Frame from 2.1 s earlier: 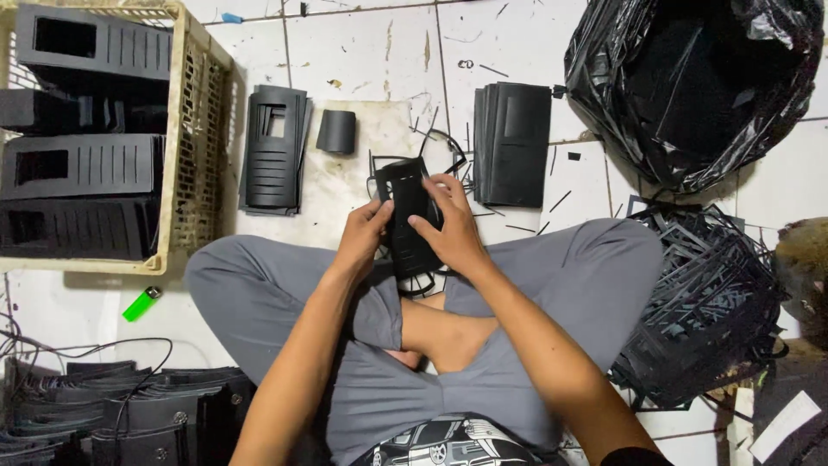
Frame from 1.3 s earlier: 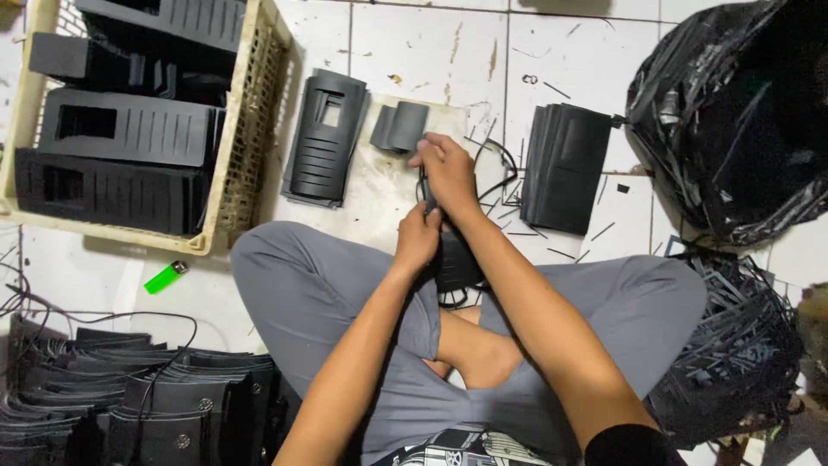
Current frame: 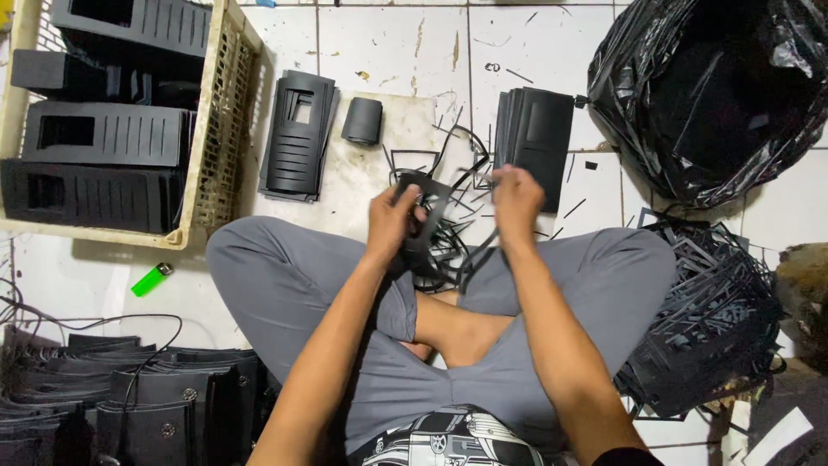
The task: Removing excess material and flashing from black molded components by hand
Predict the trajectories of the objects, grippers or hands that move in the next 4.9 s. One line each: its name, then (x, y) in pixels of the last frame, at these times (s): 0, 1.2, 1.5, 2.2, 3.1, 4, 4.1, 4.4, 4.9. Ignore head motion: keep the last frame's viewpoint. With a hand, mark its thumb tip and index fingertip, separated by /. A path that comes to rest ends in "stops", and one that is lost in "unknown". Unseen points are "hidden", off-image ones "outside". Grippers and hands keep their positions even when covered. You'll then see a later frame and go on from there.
black slotted panel with window: (424, 223) (408, 202) (404, 203) (364, 175) (437, 201) (433, 197) (431, 198) (427, 191) (438, 210)
left hand: (414, 188)/(418, 198) (388, 182)/(391, 189) (381, 183)/(387, 188) (344, 175)/(352, 176) (437, 204)/(432, 201) (440, 199)/(433, 197) (442, 201)/(434, 199) (434, 197)/(429, 197) (433, 203)/(424, 203)
right hand: (507, 171)/(491, 176) (440, 221)/(434, 212) (438, 230)/(430, 210) (452, 225)/(448, 217) (444, 212)/(445, 214) (445, 206)/(445, 205) (447, 208)/(449, 209) (444, 204)/(447, 211) (438, 214)/(449, 218)

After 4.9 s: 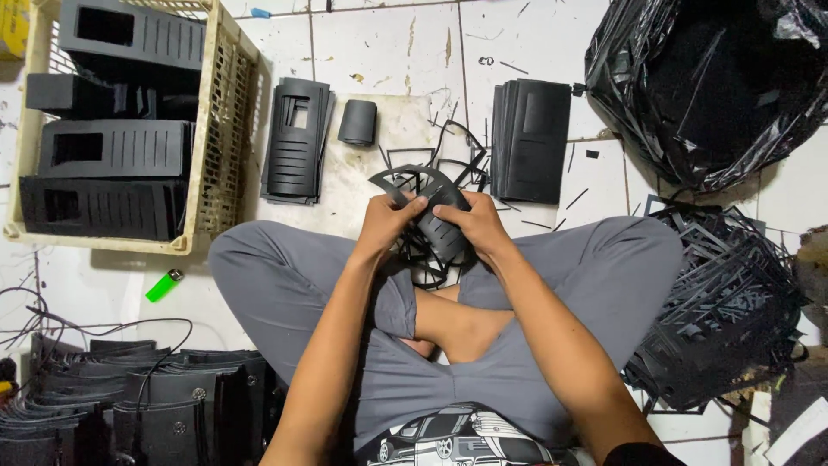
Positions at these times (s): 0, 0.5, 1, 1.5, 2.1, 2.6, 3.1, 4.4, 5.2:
black slotted panel with window: (431, 207) (428, 199) (428, 194) (427, 192) (427, 193) (428, 194) (423, 192) (421, 186) (419, 185)
right hand: (430, 211)/(442, 214) (432, 209)/(443, 220) (446, 203)/(448, 213) (443, 197)/(445, 194) (441, 205)/(446, 210) (447, 194)/(445, 194) (451, 197)/(447, 196) (431, 204)/(437, 202) (441, 199)/(449, 210)

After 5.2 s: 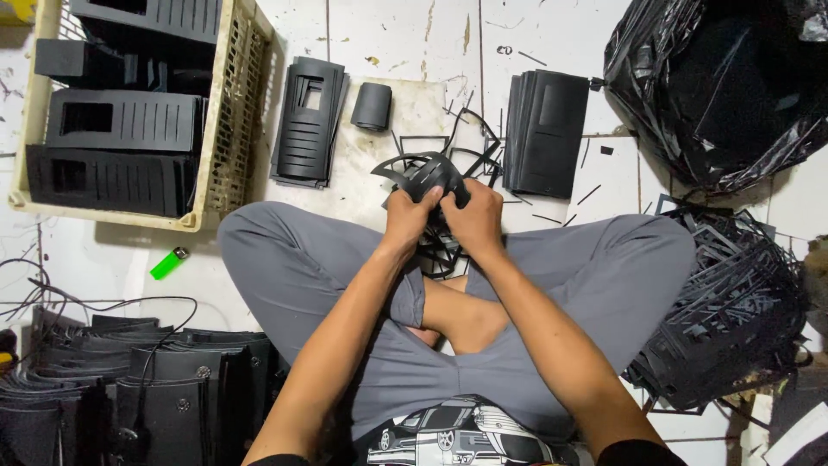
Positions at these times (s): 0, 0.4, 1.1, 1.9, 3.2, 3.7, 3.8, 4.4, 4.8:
right hand: (451, 193)/(458, 204) (451, 192)/(452, 194) (452, 193)/(448, 192) (444, 198)/(445, 193) (449, 195)/(449, 188) (451, 196)/(448, 191) (449, 196)/(447, 191) (451, 193)/(451, 189) (455, 190)/(456, 185)

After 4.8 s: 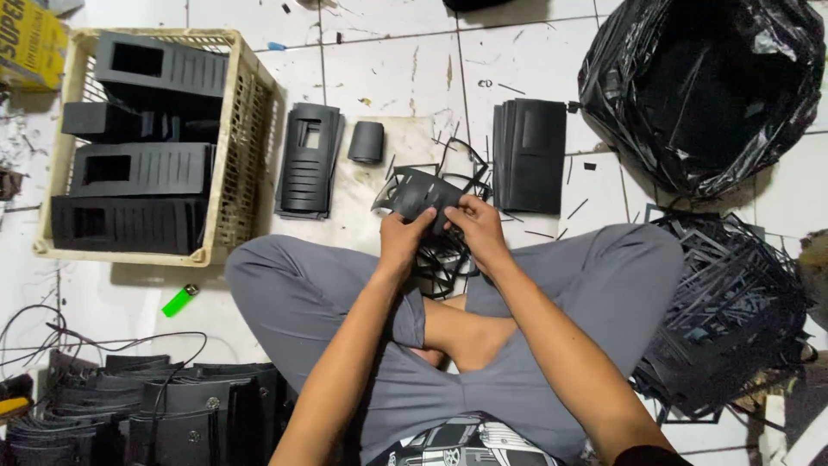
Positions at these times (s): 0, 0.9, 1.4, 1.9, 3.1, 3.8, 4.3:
black slotted panel with window: (420, 194) (419, 199) (416, 201) (421, 212) (421, 221) (432, 216) (431, 223)
left hand: (433, 212)/(425, 213) (436, 212)/(430, 217) (439, 215)/(435, 218) (408, 206)/(414, 209) (433, 218)/(425, 221) (443, 224)/(434, 216) (416, 206)/(422, 213)

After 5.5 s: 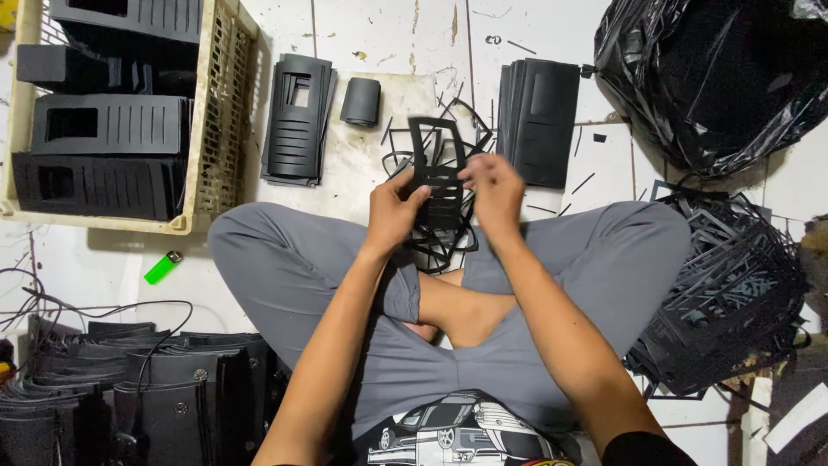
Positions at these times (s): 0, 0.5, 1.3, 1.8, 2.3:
black slotted panel with window: (439, 181) (440, 179) (439, 182) (347, 148) (295, 118)
left hand: (431, 190)/(424, 171) (417, 180)/(420, 165) (414, 187)/(411, 165) (318, 160)/(313, 124) (300, 159)/(295, 144)
right hand: (475, 162)/(469, 162) (478, 162)/(463, 169) (460, 188)/(460, 161) (379, 171)/(378, 135) (415, 161)/(414, 150)

